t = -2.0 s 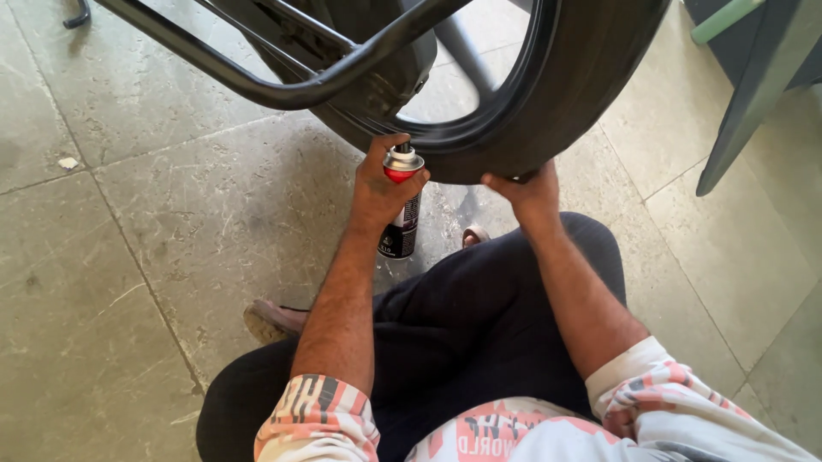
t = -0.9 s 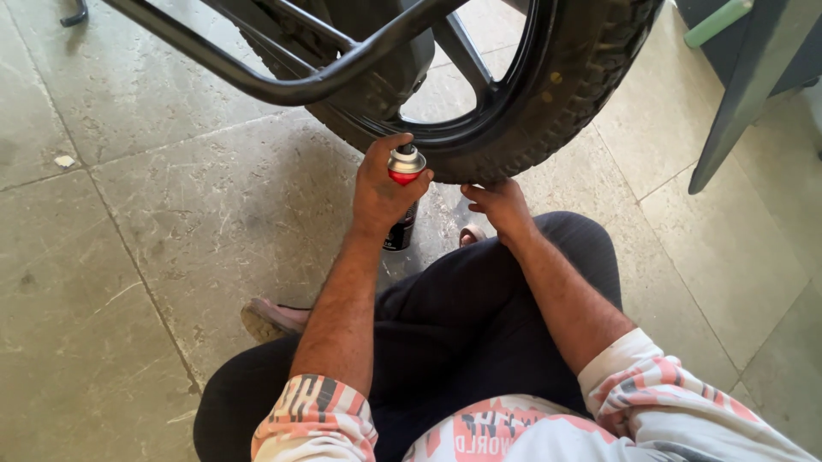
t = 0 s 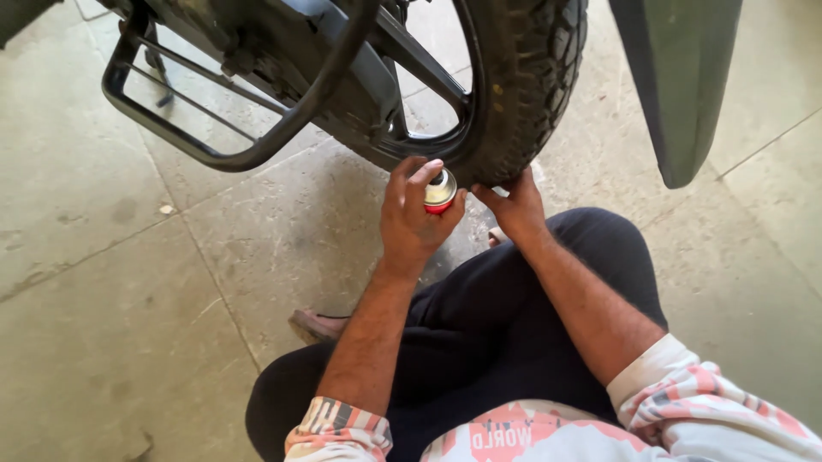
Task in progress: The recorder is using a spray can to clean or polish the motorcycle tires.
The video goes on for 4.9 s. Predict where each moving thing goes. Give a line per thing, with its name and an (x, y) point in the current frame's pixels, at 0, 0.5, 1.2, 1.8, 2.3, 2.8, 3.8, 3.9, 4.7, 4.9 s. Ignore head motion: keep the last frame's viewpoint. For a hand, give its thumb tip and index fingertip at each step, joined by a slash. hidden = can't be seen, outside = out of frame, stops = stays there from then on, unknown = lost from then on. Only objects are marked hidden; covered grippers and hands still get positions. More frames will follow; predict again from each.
red and black spray can: (438, 201) (415, 175) (467, 215) (472, 226) (505, 202) (490, 180) (444, 163) (447, 166) stops
black motorcycle wheel with tire: (482, 83) (460, 89) (466, 89) (486, 83) (486, 83) (476, 85) (452, 111) stops
left hand: (461, 192)/(436, 162) (437, 156)/(408, 132) (475, 188)/(442, 153) (478, 232)/(419, 181) (437, 210)/(409, 169) (458, 168)/(430, 154) (464, 280)/(451, 262) (461, 279)/(449, 260) (452, 277)/(441, 265) (454, 274)/(442, 260)
right hand: (477, 187)/(502, 160) (465, 190)/(495, 155) (470, 195)/(528, 148) (461, 249)/(485, 178) (470, 198)/(503, 133) (451, 182)/(489, 110) (419, 143)/(461, 100) stops

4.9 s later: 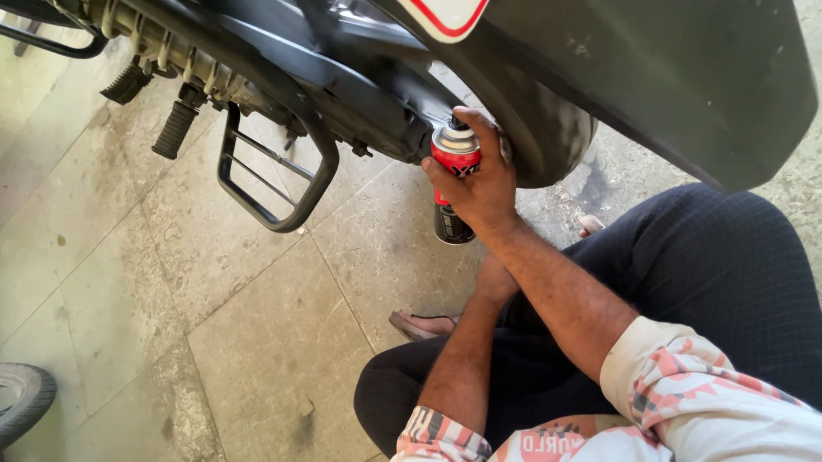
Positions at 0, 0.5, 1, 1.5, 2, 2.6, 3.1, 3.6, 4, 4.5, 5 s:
red and black spray can: (455, 181) (455, 182) (457, 181) (458, 179) (431, 203) (440, 236) (483, 249) (454, 225) (449, 230) (462, 230) (462, 230)
black motorcycle wheel with tire: (497, 95) (499, 94) (501, 91) (502, 86) (494, 54) (492, 22) (495, 42) (459, 78) (464, 79) (479, 96) (551, 45)
left hand: (534, 257)/(525, 241) (535, 252)/(523, 239) (538, 257)/(530, 238) (532, 251)/(525, 238) (540, 206)/(530, 203) (474, 185)/(496, 157) (492, 208)/(499, 189) (441, 216)/(408, 179) (453, 206)/(411, 179) (475, 209)/(437, 181) (477, 209)/(436, 182)
right hand: (429, 162)/(460, 112) (429, 163)/(460, 114) (431, 163)/(462, 113) (434, 159)/(466, 109) (407, 187)/(435, 131) (412, 219)/(432, 158) (464, 231)/(471, 167) (459, 257)/(465, 177) (530, 179)/(529, 174) (529, 116)/(600, 13) (548, 234)/(562, 217)

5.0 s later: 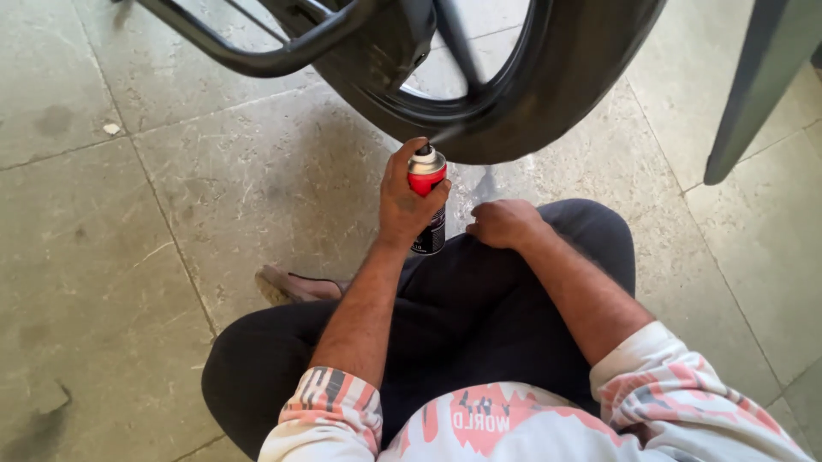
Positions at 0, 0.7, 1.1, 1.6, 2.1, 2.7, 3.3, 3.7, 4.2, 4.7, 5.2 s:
red and black spray can: (428, 200) (429, 201) (432, 200) (434, 198) (435, 200) (432, 197) (423, 190) stops
left hand: (446, 182)/(422, 141) (447, 183)/(423, 141) (451, 184)/(426, 142) (453, 183)/(429, 140) (456, 184)/(432, 141) (453, 180)/(428, 138) (444, 170)/(423, 125) (439, 166)/(419, 120) stops
right hand: (469, 229)/(475, 219) (463, 219)/(476, 202) (463, 218)/(476, 199) (463, 217)/(478, 197) (463, 218)/(478, 198) (464, 210)/(485, 187) (477, 188)/(506, 165) (495, 175)/(517, 151) (531, 143)/(546, 118) (534, 143)/(534, 130) (547, 134)/(548, 118)

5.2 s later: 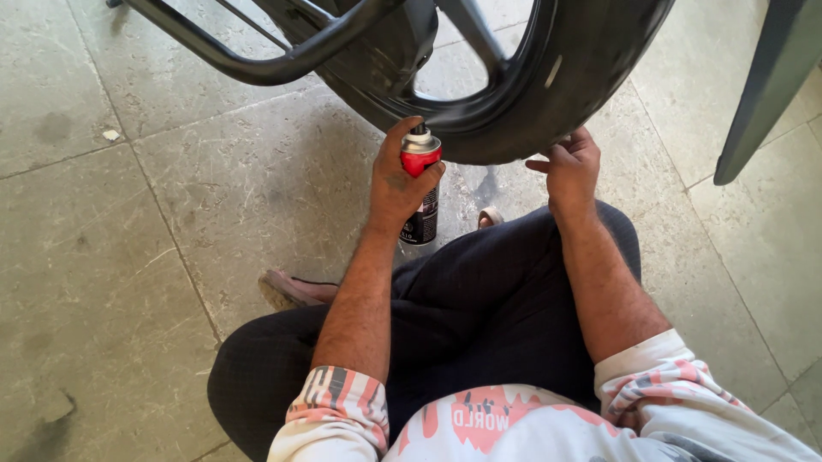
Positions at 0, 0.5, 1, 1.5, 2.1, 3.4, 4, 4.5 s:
red and black spray can: (420, 186) (418, 187) (419, 186) (418, 185) (421, 187) (421, 170) (446, 174) (471, 154)
black motorcycle wheel with tire: (521, 73) (522, 73) (522, 70) (522, 72) (526, 73) (509, 71) (494, 67) (504, 59)
left hand: (441, 166)/(417, 121) (440, 166)/(417, 121) (440, 167)/(418, 121) (441, 167)/(418, 121) (443, 168)/(419, 122) (445, 160)/(418, 114) (464, 159)/(443, 111) (485, 150)/(494, 93)
right hand: (544, 135)/(545, 120) (540, 135)/(533, 134) (547, 137)/(538, 130) (610, 115)/(615, 90) (578, 115)/(635, 66) (517, 154)/(605, 109) (495, 155)/(590, 104) (499, 154)/(588, 100)

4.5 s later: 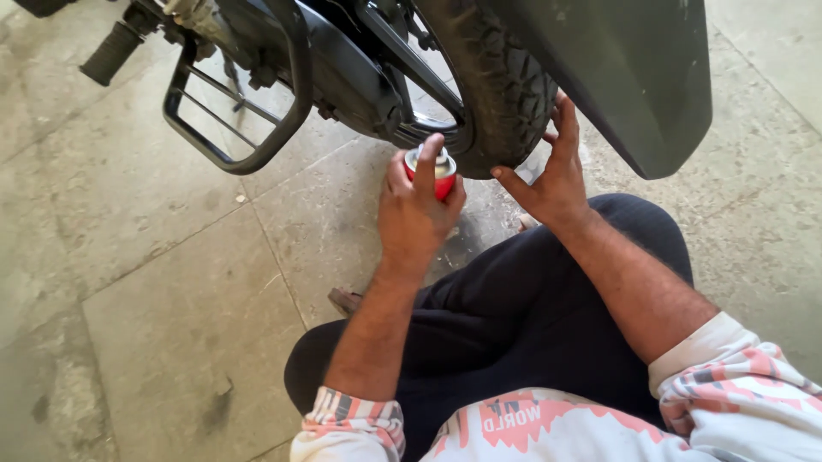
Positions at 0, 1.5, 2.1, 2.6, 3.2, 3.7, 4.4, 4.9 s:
red and black spray can: (434, 189) (404, 184) (360, 148) (394, 160) (376, 187) (383, 164) (378, 133) (377, 122)
left hand: (459, 178)/(434, 134) (439, 165)/(393, 136) (397, 122)/(341, 96) (426, 139)/(373, 107) (401, 165)/(343, 134) (414, 137)/(355, 95) (401, 95)/(335, 54) (395, 80)/(335, 35)

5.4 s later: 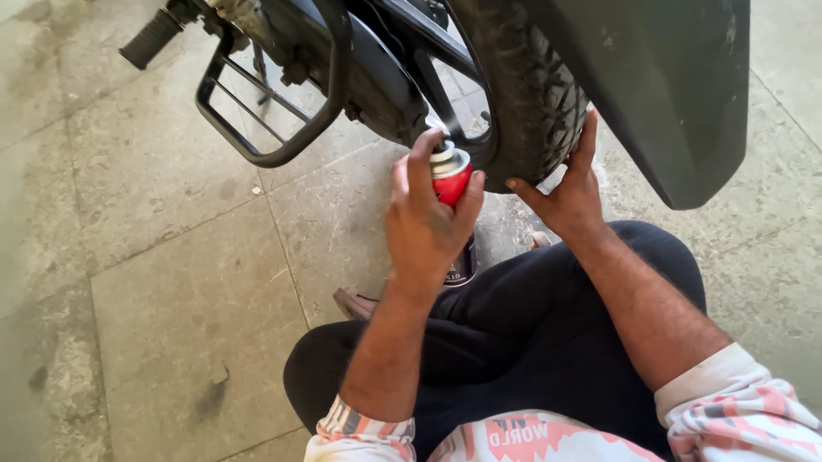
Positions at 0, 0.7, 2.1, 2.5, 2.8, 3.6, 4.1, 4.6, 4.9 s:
red and black spray can: (451, 205) (440, 186) (405, 196) (412, 190) (411, 179) (402, 100) (416, 150) (411, 153) (418, 151)
left hand: (476, 169)/(433, 128) (471, 152)/(429, 105) (431, 171)/(382, 137) (437, 164)/(386, 131) (434, 153)/(382, 119) (433, 65)/(384, 17) (442, 117)/(393, 72) (433, 121)/(377, 89) (441, 123)/(389, 90)
right hand: (512, 185)/(600, 116) (509, 186)/(592, 119) (527, 175)/(603, 113) (511, 180)/(597, 113) (513, 177)/(599, 116) (514, 174)/(598, 109) (514, 174)/(594, 110) (505, 186)/(589, 112) (506, 183)/(587, 110)

